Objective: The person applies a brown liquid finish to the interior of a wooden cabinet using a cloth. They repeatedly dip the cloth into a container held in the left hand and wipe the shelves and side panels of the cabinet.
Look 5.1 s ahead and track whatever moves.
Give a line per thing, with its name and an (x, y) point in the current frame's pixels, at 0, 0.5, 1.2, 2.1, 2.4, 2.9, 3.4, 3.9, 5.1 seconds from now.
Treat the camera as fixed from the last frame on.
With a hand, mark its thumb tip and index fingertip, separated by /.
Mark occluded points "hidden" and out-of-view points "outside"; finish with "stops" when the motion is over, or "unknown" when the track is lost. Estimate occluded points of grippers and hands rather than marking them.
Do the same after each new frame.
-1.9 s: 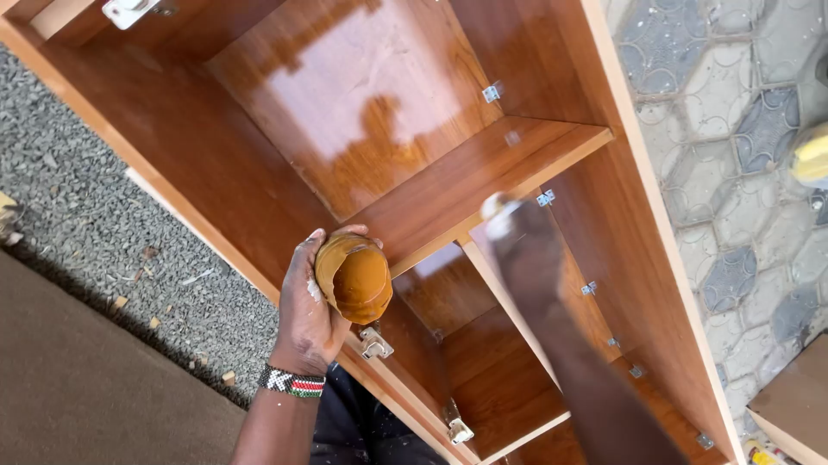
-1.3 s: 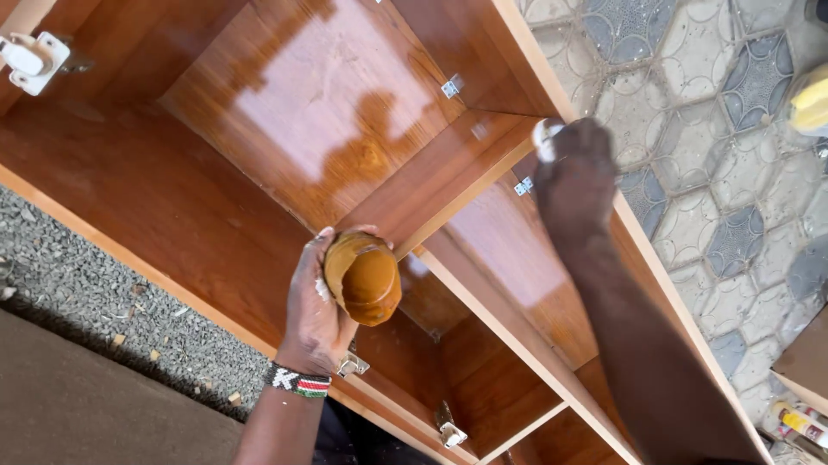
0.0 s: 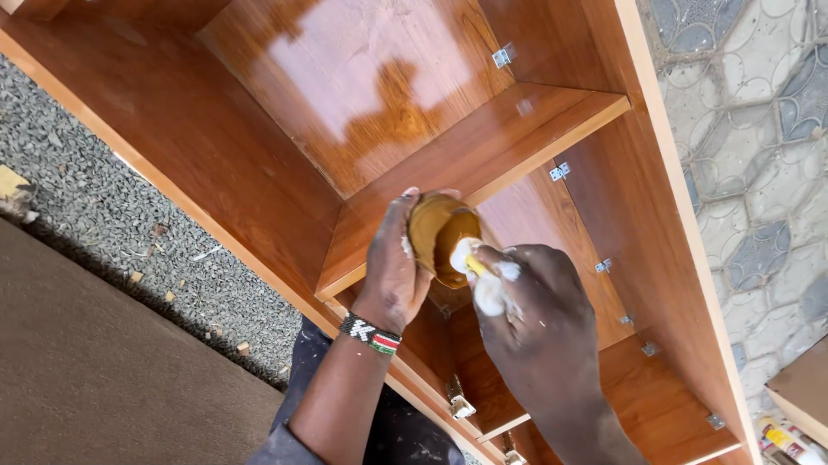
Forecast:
small cup of brown finish: (444, 239) (465, 243) (465, 247) (459, 257) (451, 272) (437, 297) (424, 307) (439, 341) (331, 353)
white cloth pad with yellow core: (481, 274) (489, 265) (517, 301) (497, 320) (498, 348) (496, 246) (478, 209) (492, 218) (412, 246)
left hand: (410, 189)/(458, 197) (435, 198)/(477, 203) (433, 202)/(451, 218) (429, 213)/(446, 219) (417, 230)/(450, 231) (401, 258)/(435, 258) (390, 271)/(412, 262) (405, 311)/(434, 302) (286, 334)/(313, 313)
right hand: (492, 273)/(474, 246) (493, 275)/(489, 249) (521, 295)/(508, 276) (497, 313)/(478, 307) (494, 345)/(481, 337) (500, 257)/(491, 235) (471, 215)/(470, 193) (495, 228)/(492, 214) (419, 245)/(413, 239)

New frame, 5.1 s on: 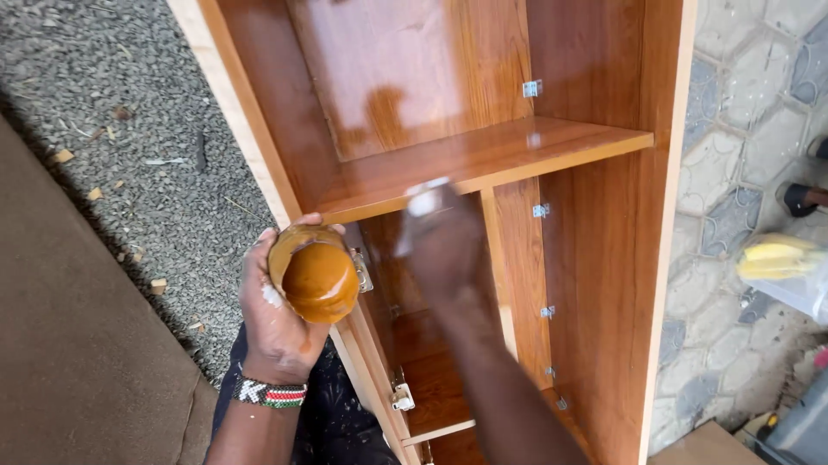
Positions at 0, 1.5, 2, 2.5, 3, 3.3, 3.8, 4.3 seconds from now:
small cup of brown finish: (314, 274) (369, 304) (361, 313) (327, 333) (308, 327) (296, 322) (301, 325) (290, 330)
white cloth pad with yellow core: (422, 203) (414, 331) (386, 351) (395, 366) (360, 331) (338, 247) (325, 185) (326, 235)
left hand: (273, 235)/(310, 225) (325, 263)/(365, 259) (322, 280)/(361, 276) (286, 300)/(326, 297) (271, 303)/(304, 291) (254, 298)/(287, 285) (261, 303)/(290, 287) (252, 309)/(287, 290)
right hand: (431, 203)/(422, 198) (404, 331)/(403, 307) (384, 353)/(372, 347) (393, 357)/(384, 344) (363, 343)/(355, 323) (335, 252)/(335, 240) (323, 188)/(321, 182) (333, 234)/(343, 243)

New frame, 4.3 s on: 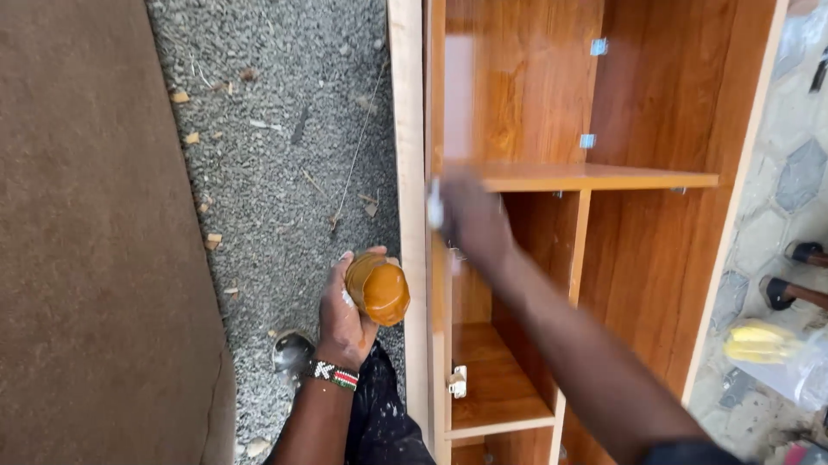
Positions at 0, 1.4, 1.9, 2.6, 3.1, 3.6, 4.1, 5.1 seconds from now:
small cup of brown finish: (378, 288) (440, 374) (450, 374) (440, 381) (390, 380) (384, 375) (382, 384) (386, 416)
white cloth pad with yellow core: (436, 205) (463, 412) (486, 409) (470, 438) (445, 380) (438, 348) (442, 355) (441, 464)
left hand: (350, 259)/(381, 251) (415, 339)/(450, 338) (424, 336)/(455, 339) (412, 345)/(433, 366) (362, 351)/(380, 347) (360, 347)/(380, 339) (354, 351)/(385, 344) (361, 386)/(391, 383)
right hand: (444, 204)/(449, 216) (466, 417)/(459, 395) (487, 414)/(471, 401) (473, 439)/(455, 433) (446, 385)/(443, 374) (453, 342)/(446, 358) (455, 359)/(452, 366) outside/(436, 457)

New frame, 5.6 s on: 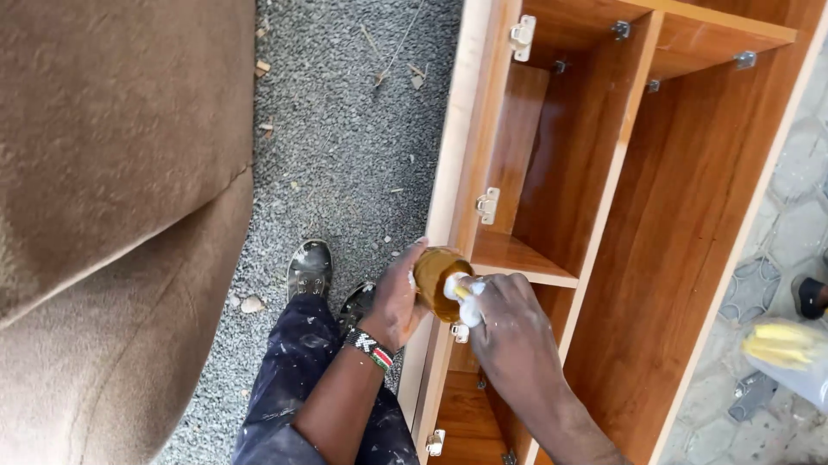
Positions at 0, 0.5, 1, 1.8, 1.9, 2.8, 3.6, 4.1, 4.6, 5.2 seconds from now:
small cup of brown finish: (442, 282) (452, 292) (462, 289) (457, 286) (453, 285) (398, 280) (397, 281) (398, 281) (432, 300) (457, 326)
white cloth pad with yellow core: (464, 296) (476, 309) (492, 328) (496, 309) (474, 325) (457, 329) (474, 170) (440, 290) (478, 386) (476, 342)
left hand: (423, 241)/(445, 256) (432, 247)/(447, 261) (448, 254)/(460, 257) (438, 245)/(451, 262) (435, 244)/(451, 264) (381, 252)/(390, 255) (384, 245)/(397, 244) (392, 244)/(403, 244) (424, 260)/(445, 273) (453, 288)/(470, 297)
right hand: (477, 311)/(467, 280) (473, 315)/(467, 300) (497, 333)/(479, 324) (494, 307)/(481, 296) (477, 327)/(461, 322) (457, 337)/(456, 328) (467, 172)/(476, 165) (433, 298)/(446, 279) (469, 386)/(479, 368) (481, 345)/(477, 329)

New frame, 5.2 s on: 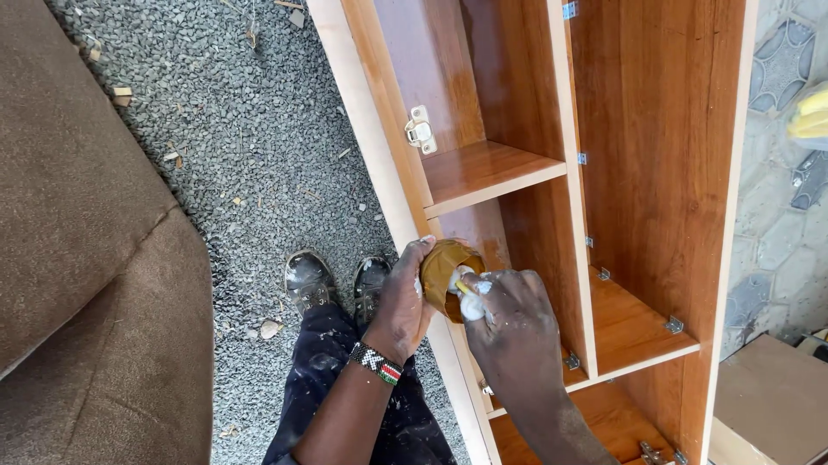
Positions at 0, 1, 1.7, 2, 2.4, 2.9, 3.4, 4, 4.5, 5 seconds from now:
small cup of brown finish: (450, 276) (446, 269) (398, 256) (397, 249) (389, 226) (402, 200) (406, 210) (427, 197) (429, 209) (475, 223)
white cloth pad with yellow core: (468, 292) (485, 299) (494, 236) (445, 222) (438, 227) (423, 194) (469, 217) (581, 177) (563, 184) (532, 248)
left hand: (427, 239)/(452, 238) (421, 250)/(438, 235) (372, 224)/(387, 224) (374, 215)/(387, 212) (368, 184)/(377, 186) (376, 160)/(384, 167) (380, 172)/(392, 174) (397, 152)/(416, 161) (408, 169)/(431, 171) (450, 183)/(480, 184)
right hand: (474, 294)/(464, 277) (478, 286)/(474, 283) (479, 247)/(489, 233) (449, 235)/(452, 220) (439, 232)/(433, 218) (429, 225)/(421, 202) (485, 232)/(488, 213) (577, 178)/(586, 165) (562, 198)/(570, 182) (536, 254)/(529, 223)

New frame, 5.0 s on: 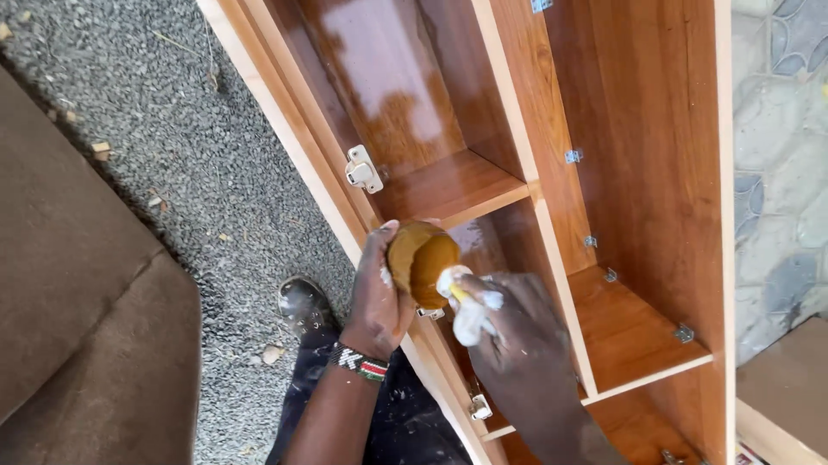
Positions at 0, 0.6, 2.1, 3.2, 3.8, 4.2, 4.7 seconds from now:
small cup of brown finish: (423, 264) (454, 270) (407, 244) (346, 228) (436, 251) (424, 262) (340, 259)
white cloth pad with yellow core: (464, 301) (497, 286) (550, 203) (444, 246) (545, 225) (556, 240) (386, 252)
left hand: (392, 225)/(425, 221) (425, 230)/(457, 228) (381, 203)/(399, 203) (314, 183)/(339, 181) (407, 205)/(435, 206) (397, 221)/(410, 218) (313, 225)/(325, 227)
right hand: (472, 304)/(456, 276) (488, 289)/(486, 281) (538, 209)/(548, 194) (451, 262)/(454, 257) (550, 235)/(549, 215) (543, 242)/(551, 230) (388, 267)/(386, 249)

